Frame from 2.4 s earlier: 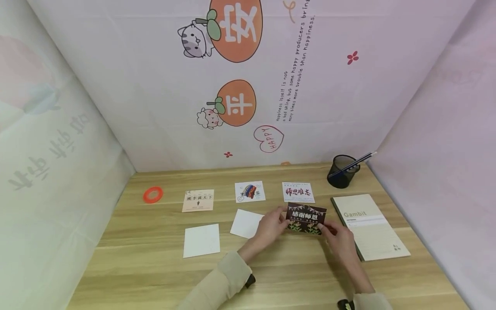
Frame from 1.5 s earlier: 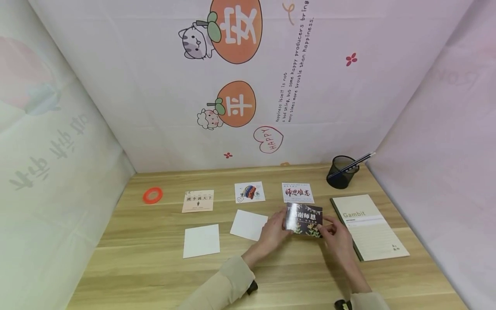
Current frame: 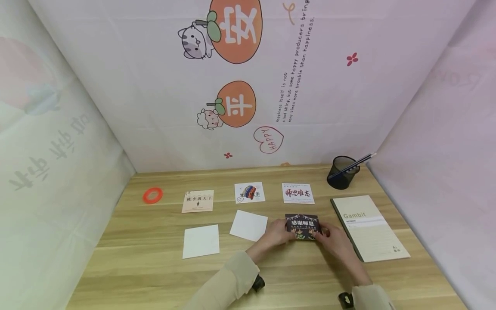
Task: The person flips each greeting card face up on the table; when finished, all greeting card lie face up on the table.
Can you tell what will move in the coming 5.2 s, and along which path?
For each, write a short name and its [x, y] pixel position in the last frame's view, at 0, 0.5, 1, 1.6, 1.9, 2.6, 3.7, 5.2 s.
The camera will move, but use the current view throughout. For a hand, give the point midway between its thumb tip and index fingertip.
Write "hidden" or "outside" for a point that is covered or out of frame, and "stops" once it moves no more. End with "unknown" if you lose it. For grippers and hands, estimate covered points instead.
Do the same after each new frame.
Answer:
left hand: [297, 233] [299, 230] [273, 223] [245, 222] [248, 226] [251, 231] [252, 234] [246, 222]
right hand: [322, 229] [325, 229] [306, 219] [274, 229] [269, 229] [266, 229] [268, 232] [273, 221]

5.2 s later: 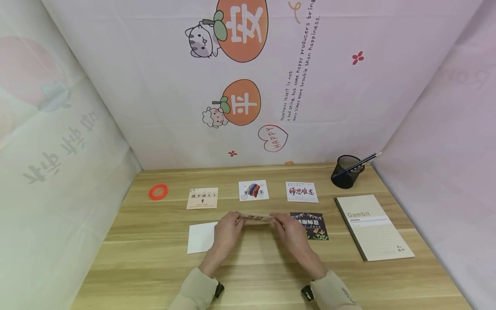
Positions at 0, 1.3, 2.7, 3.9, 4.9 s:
left hand: [250, 220] [250, 218] [253, 230] [233, 228] [199, 241]
right hand: [277, 219] [278, 218] [274, 227] [266, 220] [226, 236]

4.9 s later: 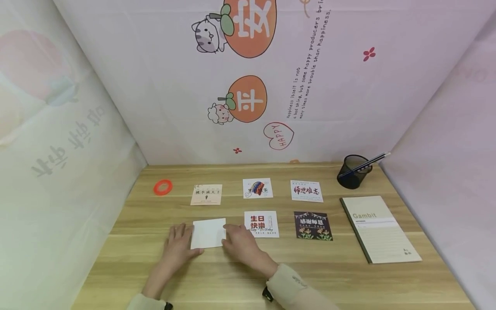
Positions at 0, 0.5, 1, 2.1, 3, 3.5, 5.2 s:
white Happy Birthday script card: [208, 233] [208, 233] [208, 232] [208, 230] [207, 225] [206, 229] [205, 223]
left hand: [202, 238] [206, 239] [207, 238] [205, 241] [199, 226] [198, 223] [200, 230]
right hand: [229, 234] [222, 234] [220, 231] [223, 236] [225, 224] [226, 225] [221, 230]

